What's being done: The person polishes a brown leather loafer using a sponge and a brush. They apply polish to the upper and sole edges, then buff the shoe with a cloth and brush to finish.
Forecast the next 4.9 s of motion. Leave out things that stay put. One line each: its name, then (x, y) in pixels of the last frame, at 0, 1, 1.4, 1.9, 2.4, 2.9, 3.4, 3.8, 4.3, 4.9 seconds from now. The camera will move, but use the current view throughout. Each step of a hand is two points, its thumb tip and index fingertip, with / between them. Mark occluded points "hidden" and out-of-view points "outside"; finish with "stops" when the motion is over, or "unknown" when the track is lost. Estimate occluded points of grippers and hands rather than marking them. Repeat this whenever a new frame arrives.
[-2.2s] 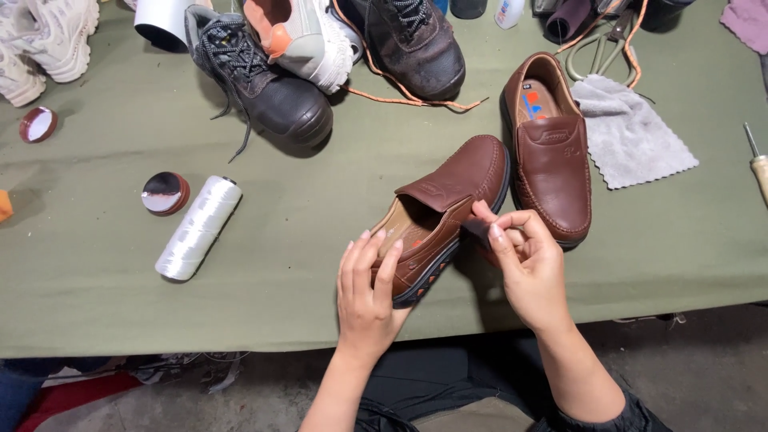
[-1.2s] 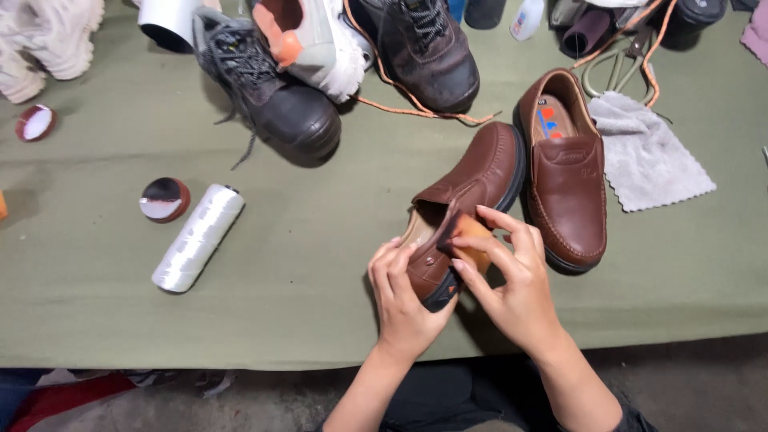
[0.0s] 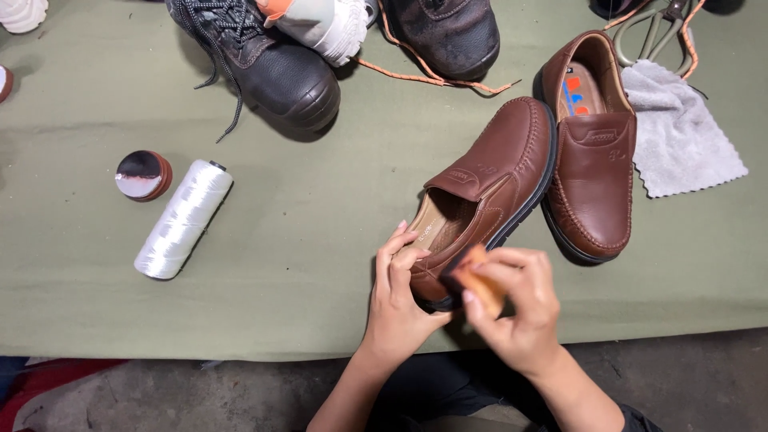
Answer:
orange polishing sponge: (476, 282) (544, 226) (497, 261) (485, 268) (503, 239) (416, 269) (501, 239) (451, 260) (396, 316) (536, 261)
left hand: (456, 295)/(426, 255) (468, 296)/(427, 253) (467, 298)/(428, 254) (467, 297)/(428, 254) (466, 296)/(428, 250) (449, 296)/(395, 233) (422, 317)/(343, 224) (193, 298)/(198, 262) (176, 314)/(228, 314) (206, 322)/(176, 311)
right hand: (472, 287)/(483, 266) (533, 231)/(539, 217) (489, 264)/(487, 256) (477, 274)/(479, 269) (485, 239)/(487, 241) (414, 276)/(419, 273) (488, 242)/(496, 243) (441, 277)/(452, 283) (397, 316)/(409, 326) (538, 275)/(533, 285)

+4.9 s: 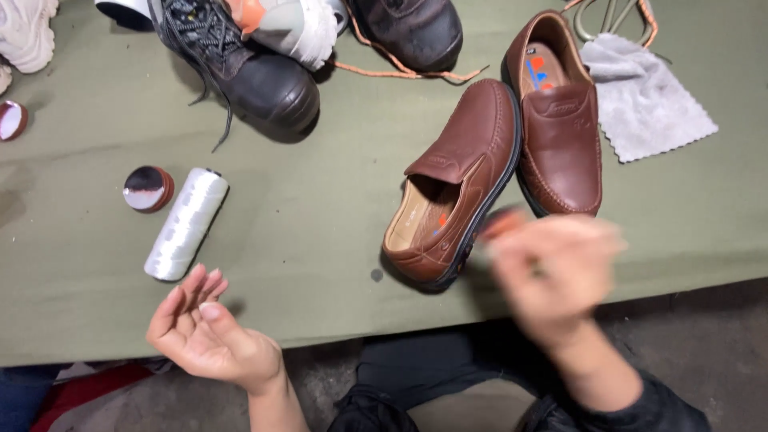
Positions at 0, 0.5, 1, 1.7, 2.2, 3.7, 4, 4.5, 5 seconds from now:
brown leather loafer: (455, 184) (455, 184) (455, 184) (455, 184) (458, 183) (413, 204) (419, 205) stops
orange polishing sponge: (506, 229) (634, 175) (634, 175) (634, 175) (634, 175) (516, 122) (493, 161) (488, 206) (526, 220)
left hand: (207, 304)/(180, 297) (553, 317)/(545, 277) (746, 410)/(753, 314) (711, 369)/(690, 274) (472, 201)/(437, 195) (392, 215)/(366, 237) (401, 217)/(375, 239) (409, 219)/(383, 240) (409, 223)/(381, 246)
right hand: (507, 240)/(504, 251) (652, 190)/(725, 163) (586, 286)/(602, 249) outside/(755, 251) (641, 214)/(672, 178) (504, 142)/(496, 124) (487, 184)/(483, 159) (491, 208)/(480, 197) (515, 227)/(505, 216)

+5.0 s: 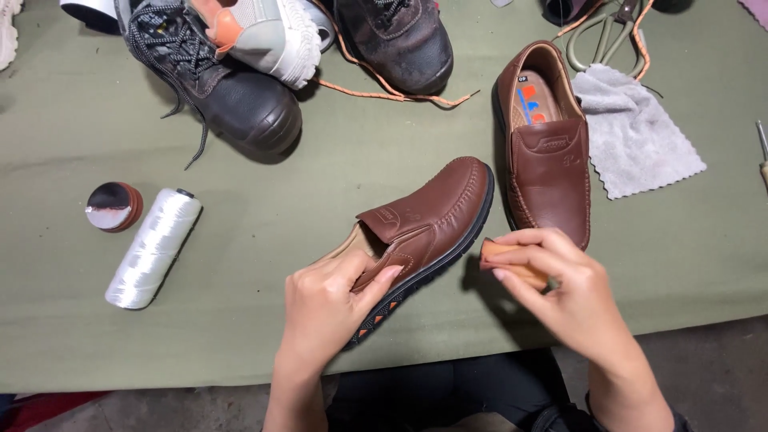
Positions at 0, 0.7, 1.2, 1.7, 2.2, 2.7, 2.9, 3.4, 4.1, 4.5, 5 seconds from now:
orange polishing sponge: (510, 263) hidden hidden (512, 292) (512, 292) (518, 271) (506, 228) (492, 236) (503, 229) stops
left hand: (389, 263)/(358, 288) (401, 270)/(371, 293) (400, 268)/(369, 295) (395, 269)/(367, 293) (399, 271)/(366, 297) (399, 270)/(374, 291) (402, 271)/(373, 293) (403, 270)/(375, 292) (399, 268)/(368, 294) stops
right hand: (499, 272)/(489, 260) (482, 240)/(483, 246) (481, 239)/(481, 268) (560, 336)/(574, 335) (552, 321)/(563, 302) (509, 279)/(508, 264) (499, 243)/(499, 235) (482, 247)/(479, 239) (494, 233)/(499, 222) (493, 228)/(494, 226) (486, 227)/(491, 228)

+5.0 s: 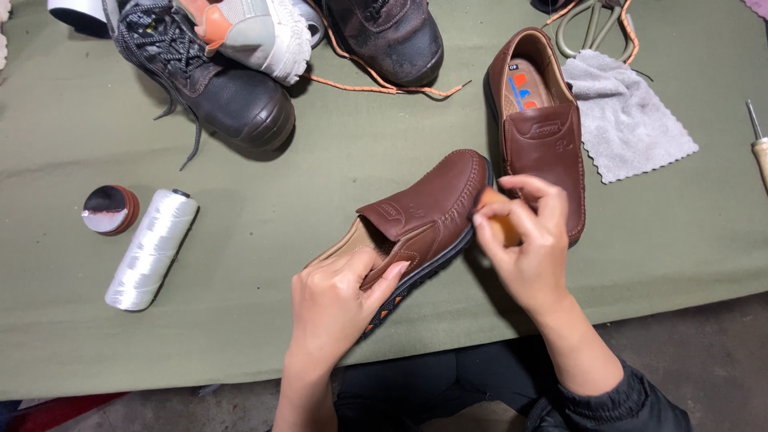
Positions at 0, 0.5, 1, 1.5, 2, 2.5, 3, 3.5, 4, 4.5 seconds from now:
brown leather loafer: (401, 236) (401, 240) (401, 238) (397, 232) (379, 229) (381, 220) stops
orange polishing sponge: (497, 216) (504, 214) (486, 245) (481, 242) (490, 253) (468, 221) (469, 219) (473, 214) (480, 216) (460, 227)
left hand: (396, 259)/(365, 284) (397, 260)/(366, 286) (396, 259)/(368, 283) (384, 255)/(363, 265) (373, 257)/(345, 268) (373, 238)/(357, 261) (377, 239)/(359, 264) stops
right hand: (479, 216)/(484, 216) (491, 212)/(492, 211) (481, 253)/(464, 240) (488, 250)/(482, 225) (481, 254)/(479, 230) (459, 221)/(454, 209) (463, 218)/(462, 212) (459, 224)/(458, 216) (473, 216)/(472, 208) (449, 232)/(454, 225)

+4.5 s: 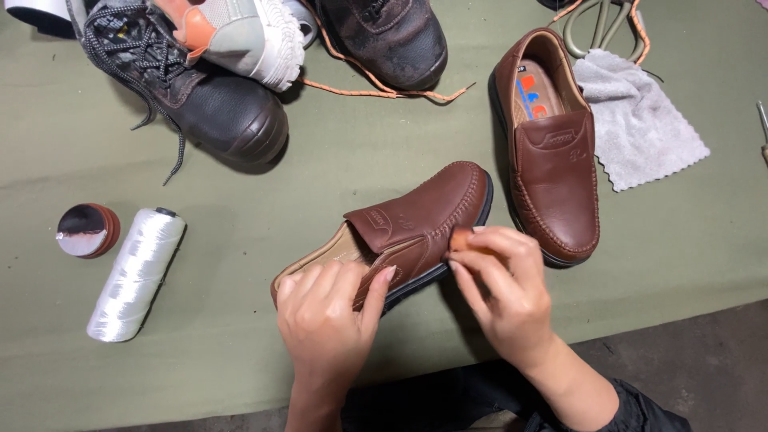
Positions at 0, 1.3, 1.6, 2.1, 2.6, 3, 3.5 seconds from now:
orange polishing sponge: (470, 246) (476, 229) (470, 232) (470, 233) (477, 230) (465, 247) (465, 232)

